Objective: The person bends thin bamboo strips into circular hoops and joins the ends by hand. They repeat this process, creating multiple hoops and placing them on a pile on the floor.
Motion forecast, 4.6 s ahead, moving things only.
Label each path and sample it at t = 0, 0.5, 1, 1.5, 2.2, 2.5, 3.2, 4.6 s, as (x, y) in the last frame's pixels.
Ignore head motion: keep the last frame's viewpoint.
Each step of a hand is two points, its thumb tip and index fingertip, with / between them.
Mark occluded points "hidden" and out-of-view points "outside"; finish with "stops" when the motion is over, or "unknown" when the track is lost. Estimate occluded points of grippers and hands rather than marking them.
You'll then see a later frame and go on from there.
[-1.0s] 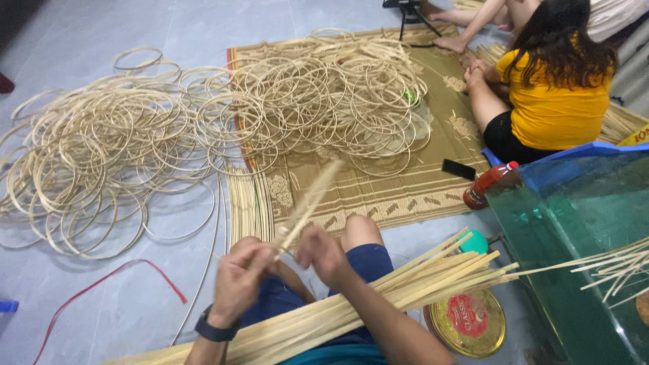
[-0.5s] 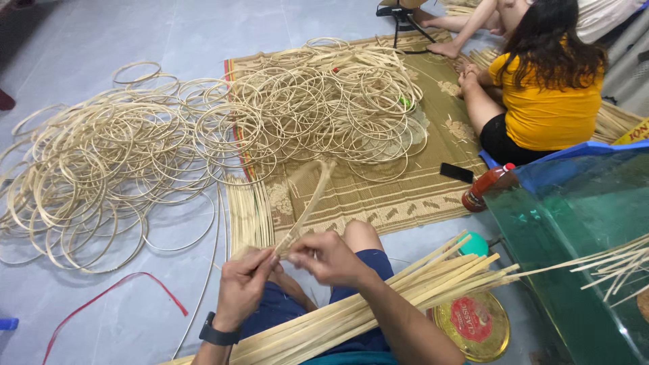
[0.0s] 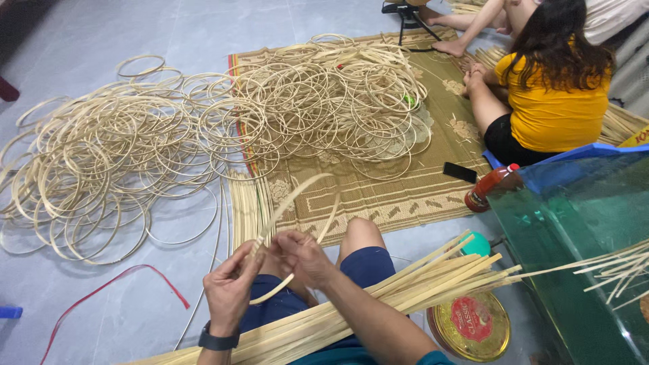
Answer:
bamboo strip hoop: (296, 228) (305, 204) (274, 284) (237, 288) (178, 296) (218, 253) (260, 187) (361, 282)
left hand: (258, 261)/(249, 244) (261, 287)/(251, 279) (268, 272)/(272, 274) (283, 251)/(289, 253) (287, 250)/(292, 258) (315, 267)/(314, 281) (302, 257)/(292, 265) (283, 243)/(297, 249)
right hand: (278, 244)/(271, 246) (251, 265)/(249, 269) (267, 275)/(269, 268) (287, 245)/(294, 247) (293, 257)/(294, 257) (308, 222)/(300, 228) (346, 193)/(338, 195) (315, 327)/(309, 304)

